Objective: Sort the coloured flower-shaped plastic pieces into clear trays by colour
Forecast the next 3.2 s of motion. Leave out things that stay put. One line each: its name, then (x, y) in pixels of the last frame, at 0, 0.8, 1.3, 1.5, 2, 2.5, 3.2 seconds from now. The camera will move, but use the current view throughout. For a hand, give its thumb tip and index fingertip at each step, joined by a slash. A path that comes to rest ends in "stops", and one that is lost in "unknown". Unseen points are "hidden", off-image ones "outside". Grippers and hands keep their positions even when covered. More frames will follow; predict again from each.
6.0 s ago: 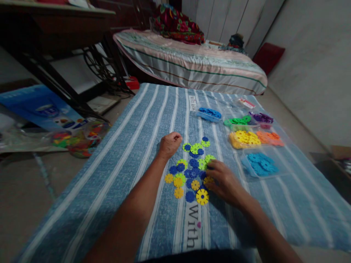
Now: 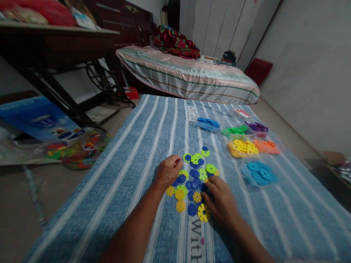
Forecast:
clear plastic tray: (228, 118) (228, 118) (222, 118) (221, 114) (197, 116) (200, 135) (202, 136)
right hand: (206, 193)/(204, 185) (223, 120)/(222, 120) (226, 119)/(224, 119) (229, 115)/(226, 116) (206, 124)/(202, 126) (200, 139)/(198, 141) (209, 162)/(208, 164)

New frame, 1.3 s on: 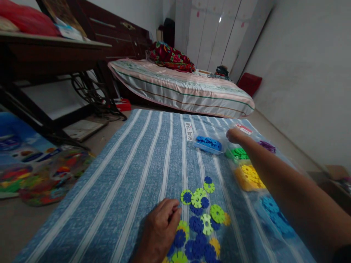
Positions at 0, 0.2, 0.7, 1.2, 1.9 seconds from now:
clear plastic tray: (226, 136) (225, 132) (201, 142) (204, 163) (207, 165)
right hand: (231, 137)/(228, 138) (234, 134)/(231, 134) (213, 152)/(208, 153) (205, 169)/(202, 170) (220, 205)/(218, 206)

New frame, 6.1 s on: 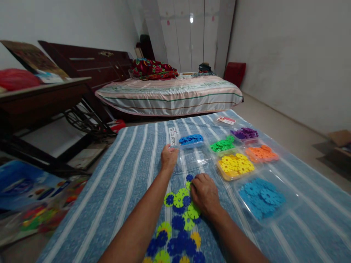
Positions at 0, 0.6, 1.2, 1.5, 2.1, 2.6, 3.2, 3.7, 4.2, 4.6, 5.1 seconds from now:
dark blue flower piece: (170, 199) (170, 199) (170, 204) (161, 203) (199, 157) stops
dark blue flower piece: (186, 201) (186, 201) (186, 201) (186, 201) (186, 201) (189, 201) (190, 189) (194, 159) stops
dark blue flower piece: (190, 178) (190, 178) (190, 178) (190, 178) (190, 178) (190, 178) (190, 178) (190, 178) (192, 178) (189, 175) (189, 161)
left hand: (177, 149)/(172, 144) (172, 197)/(174, 193) (173, 207)/(175, 201) (170, 204)/(167, 205) (183, 158)/(180, 157) (189, 202)/(189, 200) (192, 186)/(189, 188) (189, 178)/(188, 179) (193, 179)/(189, 179) (192, 175)/(186, 177) (185, 193)/(184, 194)
right hand: (193, 184)/(192, 188) (199, 181)/(197, 184) stops

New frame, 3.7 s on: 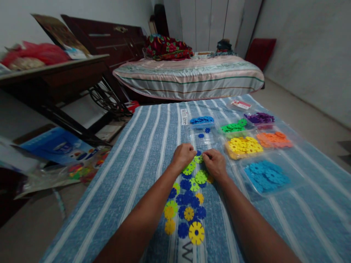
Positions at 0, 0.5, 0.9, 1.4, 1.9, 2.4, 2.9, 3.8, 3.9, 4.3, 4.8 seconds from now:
dark blue flower piece: (199, 153) (198, 154) (196, 149) (197, 137) (197, 137) (197, 137) (197, 137) (197, 137) (197, 137) hidden hidden
dark blue flower piece: (185, 184) (185, 184) (185, 184) (185, 184) (188, 184) (191, 163) (193, 139) (193, 139) hidden hidden hidden
dark blue flower piece: hidden hidden hidden hidden hidden (184, 186) (185, 185) (189, 160) (191, 141) (196, 136) hidden
left hand: (195, 152)/(194, 154) (198, 154)/(195, 154) (199, 149)/(193, 150) (191, 162)/(190, 164) (188, 190)/(190, 185) (191, 162)/(189, 163) (186, 174)/(186, 175) (188, 159)/(186, 160) (189, 146)/(186, 144) (181, 173)/(180, 175) (173, 202)/(171, 200)

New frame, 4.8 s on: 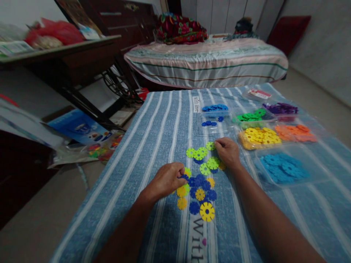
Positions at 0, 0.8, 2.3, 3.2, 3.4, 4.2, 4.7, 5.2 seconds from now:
dark blue flower piece: (184, 177) (197, 151) (210, 123) hidden hidden hidden hidden hidden
dark blue flower piece: (176, 178) (176, 178) (196, 139) (205, 124) hidden hidden hidden hidden
dark blue flower piece: (192, 182) (192, 182) (192, 182) (197, 180) (198, 177) (205, 124) (205, 123) hidden
dark blue flower piece: (200, 179) (200, 179) (200, 179) (200, 179) (200, 179) (200, 179) (201, 176) (200, 172)
left hand: (183, 182)/(182, 180) (198, 149)/(194, 148) (196, 138)/(192, 138) (197, 184)/(198, 179) (197, 183)/(198, 180) (205, 130)/(203, 129) (198, 178)/(197, 178) (204, 173)/(197, 172)

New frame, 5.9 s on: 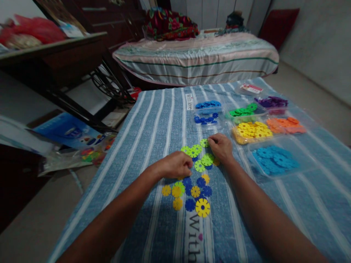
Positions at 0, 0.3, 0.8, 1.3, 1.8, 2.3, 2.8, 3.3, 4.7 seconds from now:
dark blue flower piece: (187, 182) (187, 181) (193, 146) (201, 120) hidden hidden hidden hidden hidden
dark blue flower piece: (189, 191) (189, 191) (189, 191) (189, 191) (189, 190) (188, 178) (199, 117) hidden hidden
dark blue flower piece: (201, 183) (201, 183) (201, 183) (201, 183) (201, 183) (201, 183) (201, 183) (201, 183) (204, 121)
left hand: (190, 174)/(189, 174) (182, 185)/(184, 183) (195, 149)/(190, 149) (192, 171)/(191, 171) (184, 193)/(186, 191) (189, 182)/(182, 179) (197, 136)/(194, 138) (193, 197)/(191, 196) (196, 134)/(194, 136)

